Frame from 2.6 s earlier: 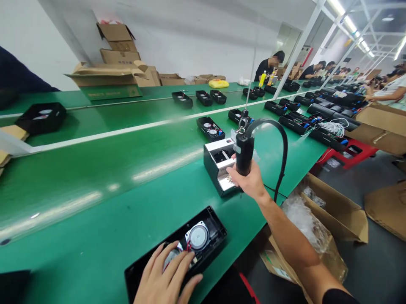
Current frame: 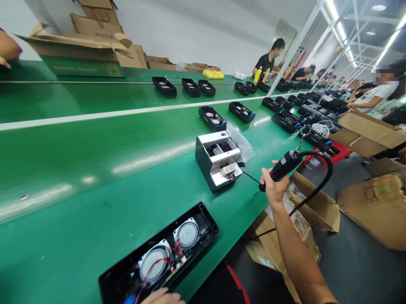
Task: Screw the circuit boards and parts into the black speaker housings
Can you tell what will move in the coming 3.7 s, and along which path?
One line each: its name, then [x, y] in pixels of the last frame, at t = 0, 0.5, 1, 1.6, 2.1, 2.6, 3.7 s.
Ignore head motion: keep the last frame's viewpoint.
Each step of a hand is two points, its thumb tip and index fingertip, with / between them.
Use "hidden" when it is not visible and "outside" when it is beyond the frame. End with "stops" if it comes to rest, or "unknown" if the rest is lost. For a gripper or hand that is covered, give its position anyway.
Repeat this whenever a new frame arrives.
black electric screwdriver: [282, 168] [282, 236] [276, 236] [268, 246] [265, 266] [264, 235] [225, 274]
right hand: [263, 167]/[272, 163] [250, 256]/[252, 228] [248, 258]/[248, 230] [250, 271]/[250, 233] [257, 278]/[256, 240] [213, 246]/[222, 217] [178, 289]/[193, 280]

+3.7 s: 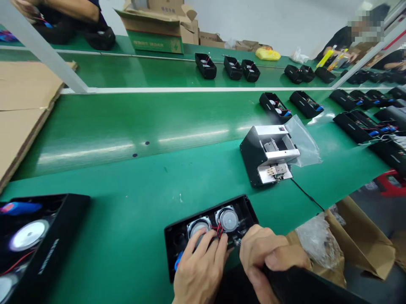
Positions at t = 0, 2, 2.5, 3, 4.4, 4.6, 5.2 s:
black electric screwdriver: [304, 289] [297, 171] stops
black speaker housing: [211, 234] [202, 120] stops
black speaker housing: [32, 249] [32, 249] [168, 247] [212, 235] [212, 232] [212, 229] [206, 220]
green circuit board: outside outside [147, 254] [202, 243] hidden hidden hidden

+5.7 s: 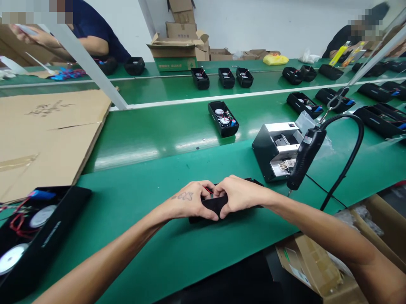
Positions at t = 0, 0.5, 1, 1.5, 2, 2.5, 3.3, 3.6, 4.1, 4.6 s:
black speaker housing: [223, 201] [224, 202] [225, 202] [225, 201] [229, 208] [234, 216] stops
green circuit board: hidden hidden hidden hidden [225, 209] [221, 221] [215, 213] [215, 210] [213, 210] [213, 214]
left hand: [218, 220]/[205, 213] [217, 222]/[205, 213] [219, 222]/[205, 213] [219, 221]/[206, 212] [219, 230]/[213, 216] [221, 213]/[221, 212] [225, 205]/[223, 207] [221, 202]/[221, 204] [224, 203]/[223, 203] [218, 199]/[216, 203]
right hand: [221, 220]/[219, 209] [220, 219]/[219, 208] [224, 214]/[217, 207] [222, 213]/[216, 207] [224, 206]/[220, 201] [223, 217]/[224, 208] [221, 227]/[223, 200] [220, 227]/[220, 196] [220, 220]/[223, 193] [226, 213]/[223, 195]

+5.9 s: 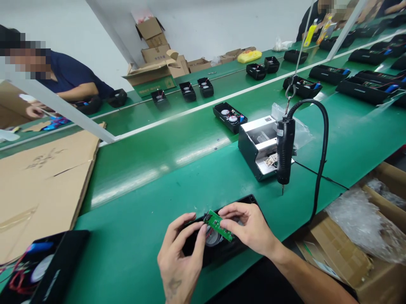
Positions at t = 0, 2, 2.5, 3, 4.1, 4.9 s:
black speaker housing: [222, 230] [222, 230] [222, 230] [222, 230] [223, 215] [219, 215]
green circuit board: [219, 225] [218, 221] [221, 227] [229, 236] hidden hidden
right hand: [217, 223]/[215, 217] [211, 221]/[205, 214] [212, 226]/[205, 219] [234, 240]/[218, 250] [223, 236]/[211, 228] [216, 231]/[203, 224]

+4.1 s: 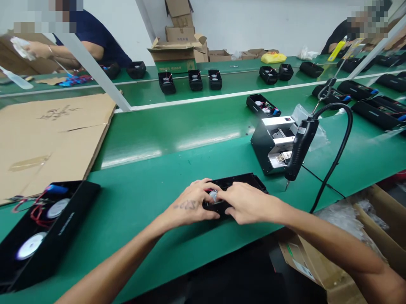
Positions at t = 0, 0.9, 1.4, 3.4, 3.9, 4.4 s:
black electric screwdriver: [301, 149] [301, 149] [300, 147] [281, 196] [293, 184] [305, 171]
black speaker housing: [230, 196] [227, 194] [231, 209] [239, 193] [241, 194] [235, 197]
left hand: [216, 217]/[215, 214] [217, 211]/[210, 208] [216, 229]/[214, 226] [234, 209]/[240, 201] [232, 209]/[241, 199] [228, 212]/[228, 213]
right hand: [228, 212]/[217, 204] [222, 207]/[211, 200] [293, 157]/[307, 146] [230, 207]/[236, 194] unknown

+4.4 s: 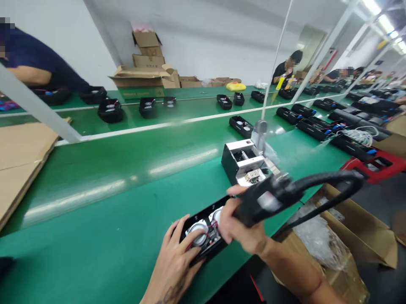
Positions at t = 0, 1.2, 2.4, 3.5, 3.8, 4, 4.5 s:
black electric screwdriver: [257, 203] hidden [289, 209] [268, 206] [280, 207] [288, 208] [310, 209]
black speaker housing: [208, 230] [196, 240] [199, 238] stops
left hand: [203, 249]/[203, 251] [218, 242]/[218, 243] [217, 242]/[222, 248] [215, 244]/[216, 242] [216, 244]/[216, 244] [213, 244]/[216, 244] [165, 265]/[189, 251]

